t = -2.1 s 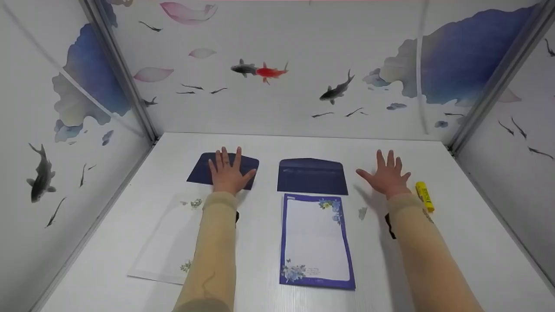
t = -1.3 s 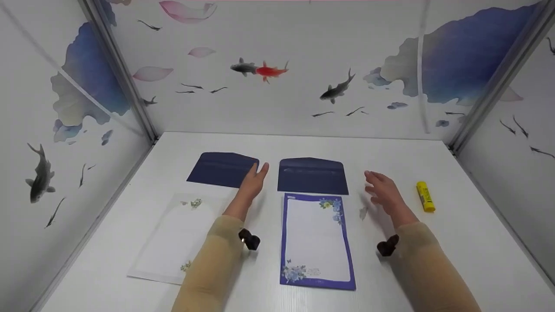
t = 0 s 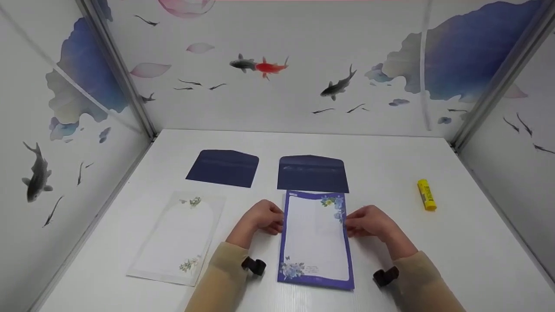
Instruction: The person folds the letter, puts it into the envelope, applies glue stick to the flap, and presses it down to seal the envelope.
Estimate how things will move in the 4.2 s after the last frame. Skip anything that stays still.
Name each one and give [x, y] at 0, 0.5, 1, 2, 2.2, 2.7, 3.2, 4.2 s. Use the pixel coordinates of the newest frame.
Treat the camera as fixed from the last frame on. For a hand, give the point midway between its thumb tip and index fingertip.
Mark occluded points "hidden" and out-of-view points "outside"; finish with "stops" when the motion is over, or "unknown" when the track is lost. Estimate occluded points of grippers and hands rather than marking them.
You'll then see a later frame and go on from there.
blue-bordered floral letter paper: [315, 237] [321, 226] [315, 212] [316, 229] [315, 228] [317, 241] [324, 212] [318, 212]
left hand: [288, 219] [292, 213] [291, 208] [291, 206] [297, 204] [306, 209] [302, 201] [303, 202]
right hand: [347, 222] [349, 211] [344, 209] [347, 211] [345, 209] [334, 219] [343, 202] [339, 206]

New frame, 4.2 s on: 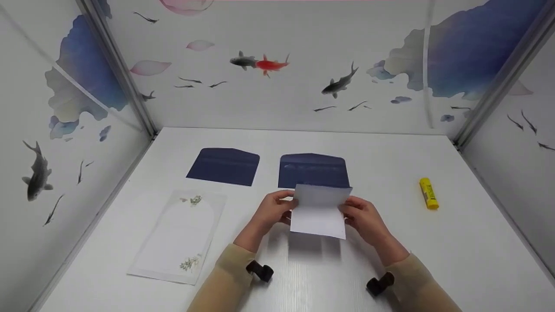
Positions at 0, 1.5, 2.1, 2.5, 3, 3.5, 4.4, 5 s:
blue-bordered floral letter paper: [319, 211] [321, 214] [312, 220] [321, 216] [321, 225] [325, 217] [334, 215] [334, 215]
left hand: [304, 200] [310, 211] [311, 207] [314, 209] [310, 208] [309, 206] [309, 191] [312, 191]
right hand: [340, 205] [341, 206] [328, 214] [336, 208] [331, 212] [336, 211] [345, 208] [346, 209]

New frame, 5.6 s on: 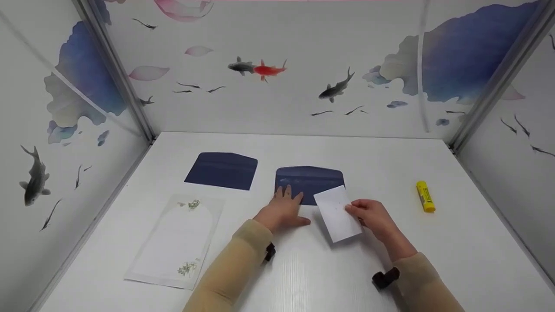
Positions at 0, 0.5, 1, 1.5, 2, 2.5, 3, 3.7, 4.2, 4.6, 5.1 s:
blue-bordered floral letter paper: [338, 214] [340, 212] [341, 213] [341, 210] [335, 199] [330, 191] [329, 190] [322, 191] [319, 198] [315, 203] [313, 207]
dark blue envelope: [310, 185] [311, 204] [318, 222] stops
left hand: [310, 207] [310, 228] [313, 246] [306, 234] [308, 227] stops
right hand: [349, 208] [351, 206] [352, 207] [351, 204] [346, 193] [343, 182] [342, 181] [331, 186] [328, 191] [326, 200] [323, 206]

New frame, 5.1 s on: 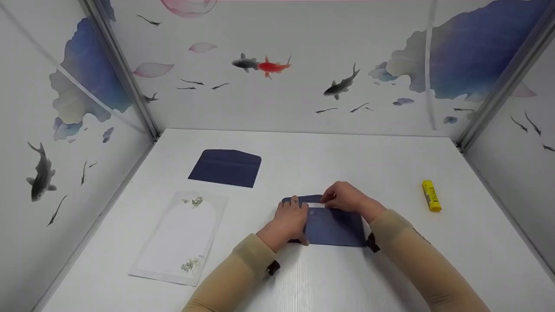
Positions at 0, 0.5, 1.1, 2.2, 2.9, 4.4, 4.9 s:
dark blue envelope: [324, 221] [323, 220] [323, 221] [322, 219] [323, 206] stops
left hand: [310, 224] [309, 225] [309, 224] [310, 221] [321, 231] [320, 233] unknown
right hand: [327, 204] [325, 210] [324, 209] [327, 241] [331, 226] [401, 180] [434, 180]

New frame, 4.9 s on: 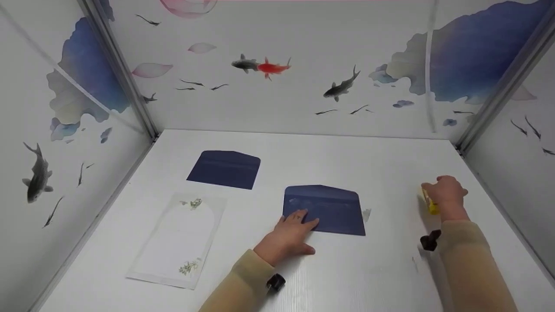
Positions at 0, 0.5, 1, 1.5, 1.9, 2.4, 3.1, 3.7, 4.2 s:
yellow glue stick: [430, 200] [430, 199] [429, 198] [425, 194] [409, 187] [378, 185] [340, 196] [328, 206] [328, 208]
yellow glue stick cap: hidden [427, 187] [426, 186] [423, 180] [408, 174] [378, 171] [339, 181] [325, 191] [321, 195]
right hand: [433, 183] [436, 197] [435, 199] [428, 189] [412, 182] [382, 179] [343, 190] [329, 201] [328, 204]

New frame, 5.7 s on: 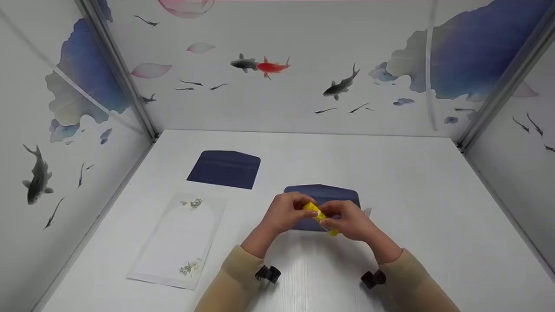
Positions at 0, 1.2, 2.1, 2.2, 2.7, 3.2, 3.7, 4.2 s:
yellow glue stick: [322, 219] [325, 213] [325, 214] [325, 214] [325, 214] [328, 206] stops
yellow glue stick cap: [310, 207] [284, 196] [263, 209] stops
left hand: [320, 209] [293, 196] [265, 210] [266, 211] [266, 209] [287, 194] [330, 217] [328, 219]
right hand: [321, 218] [324, 213] [324, 214] [324, 214] [324, 213] [329, 201] stops

